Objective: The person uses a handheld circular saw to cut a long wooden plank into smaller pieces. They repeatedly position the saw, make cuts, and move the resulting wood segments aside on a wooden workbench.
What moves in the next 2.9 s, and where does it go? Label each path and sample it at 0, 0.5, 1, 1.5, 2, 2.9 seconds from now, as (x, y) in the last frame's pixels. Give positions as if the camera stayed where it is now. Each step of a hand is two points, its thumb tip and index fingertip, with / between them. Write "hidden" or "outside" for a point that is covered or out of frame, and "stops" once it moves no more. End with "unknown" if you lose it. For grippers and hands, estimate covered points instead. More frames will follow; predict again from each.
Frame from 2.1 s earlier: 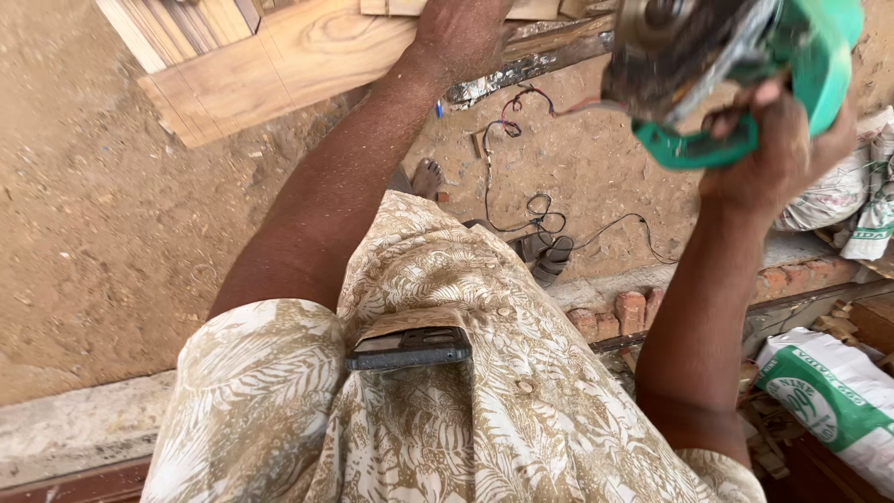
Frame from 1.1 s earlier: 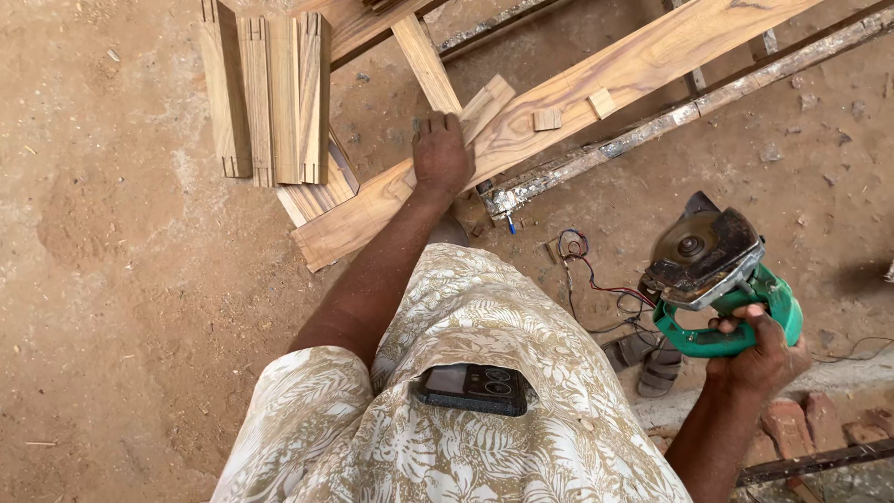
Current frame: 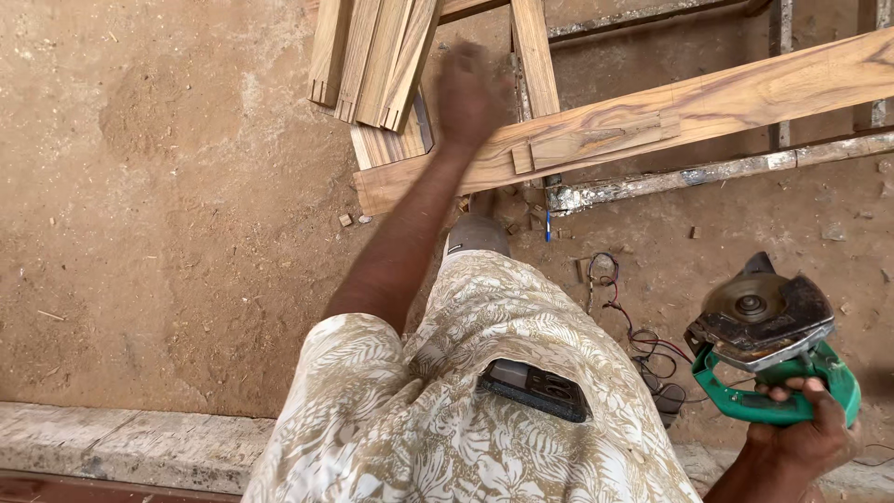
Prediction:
green handheld circular saw: (768, 342) (777, 354) (770, 351) (756, 337) (767, 321) (773, 206)
short wooden piece with slotted ends: (411, 59) (493, 71) (594, 123) (594, 127) (592, 135) (606, 134)
left hand: (512, 87)/(484, 53) (481, 96)/(472, 77) (595, 155)/(591, 103) (598, 145)/(596, 102) (593, 148)/(601, 115) (606, 168)/(602, 117)
right hand: (806, 393)/(798, 395) (810, 401)/(803, 400) (806, 389)/(812, 380) (793, 376)/(798, 370) (800, 358)/(806, 350) (805, 251)/(820, 235)

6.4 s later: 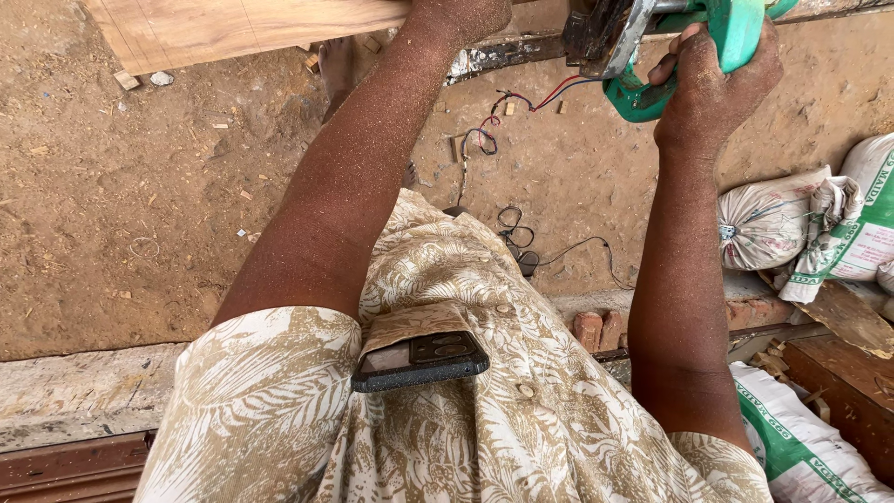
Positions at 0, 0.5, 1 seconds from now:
green handheld circular saw: (670, 39) (676, 19) (756, 79)
right hand: (699, 37)/(716, 9) (720, 6)/outside (811, 105)/(801, 94)

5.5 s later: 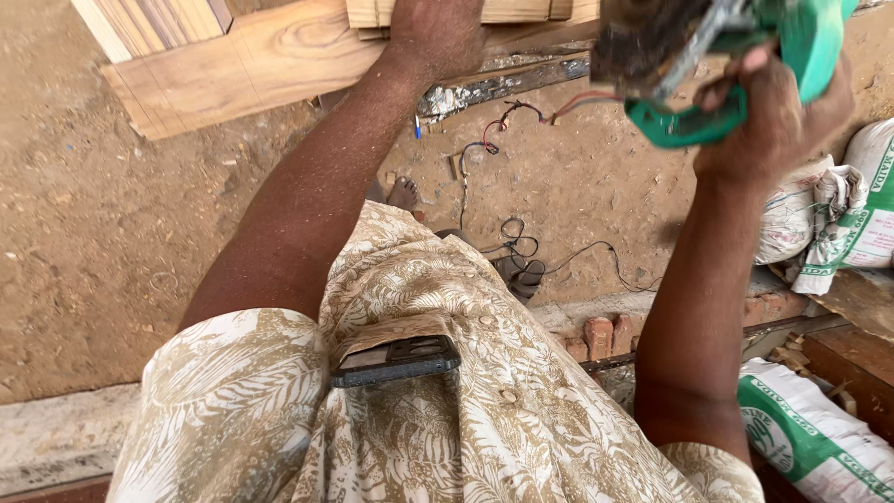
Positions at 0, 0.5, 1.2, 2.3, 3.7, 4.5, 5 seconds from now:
green handheld circular saw: (719, 56) (673, 207) (614, 277) (626, 243) (627, 231) (630, 234) (638, 238)
short wooden piece with slotted ends: (468, 10) outside outside outside outside outside outside
left hand: (488, 45)/(459, 7) outside outside (478, 41)/outside outside outside outside
right hand: (770, 54)/(763, 44) (703, 244)/(708, 230) (638, 303)/(643, 298) (652, 275)/(651, 277) (665, 250)/(662, 254) (667, 247)/(661, 253) (645, 275)/(658, 257)

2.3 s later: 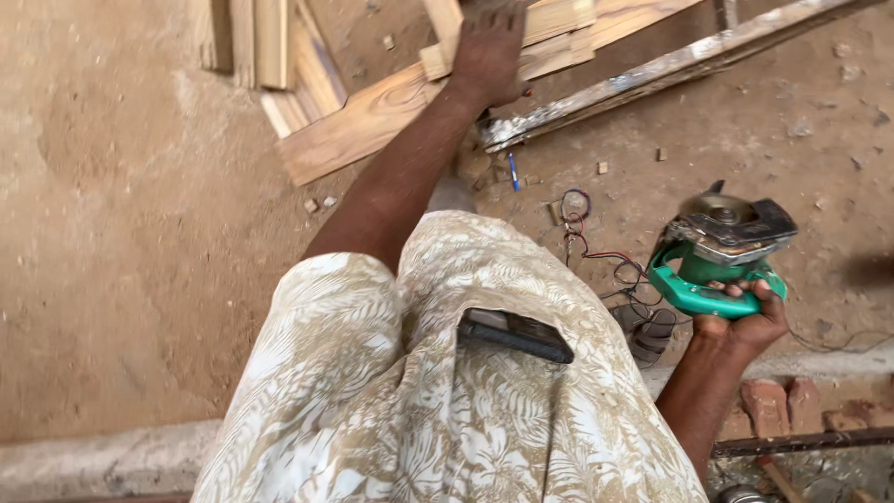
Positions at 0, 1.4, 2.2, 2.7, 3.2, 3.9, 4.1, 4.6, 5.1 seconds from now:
green handheld circular saw: (719, 254) (727, 247) (732, 250) (719, 239) (723, 237) (685, 264) (677, 267) (687, 302) (675, 287)
short wooden piece with slotted ends: (510, 32) (513, 13) (495, 12) stops
short wooden piece with slotted ends: (212, 34) (212, 34) (212, 34) (212, 34) (212, 34) (212, 34) (212, 34) (212, 34) outside
left hand: (527, 95)/(515, 3) (522, 28)/(503, 3) (426, 422)/(551, 403) (453, 388)/(541, 370) (462, 389)/(543, 371) (380, 425)/(516, 391) (366, 428)/(508, 372) (406, 84)/(419, 58) outside
right hand: (761, 286)/(760, 290) (779, 262)/(777, 267) (783, 259)/(777, 267) (736, 277)/(751, 258) (725, 272)/(748, 253) (732, 263)/(725, 265) (721, 271)/(714, 271) (699, 265)/(691, 266) (698, 278)/(694, 280)

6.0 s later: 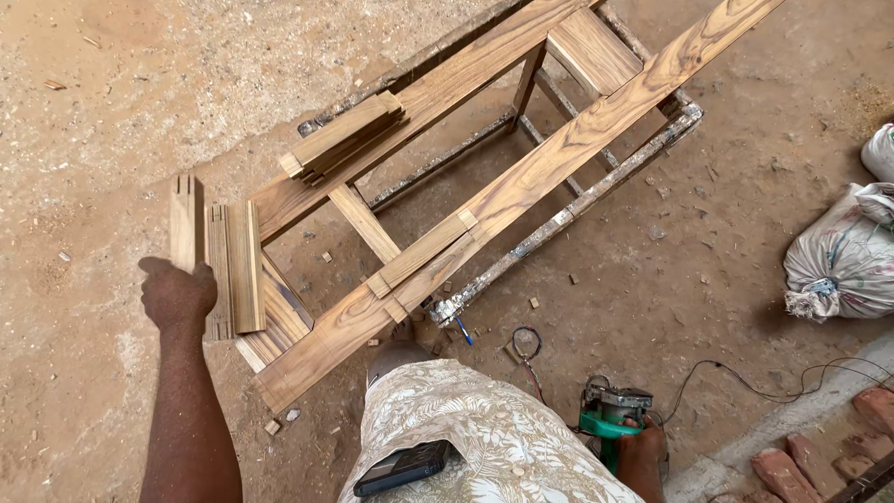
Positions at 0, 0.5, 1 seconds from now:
short wooden piece with slotted ends: (186, 249) (384, 254) (416, 268)
left hand: (206, 272)/(162, 271) (395, 282)/(375, 241) (441, 294)/(411, 258)

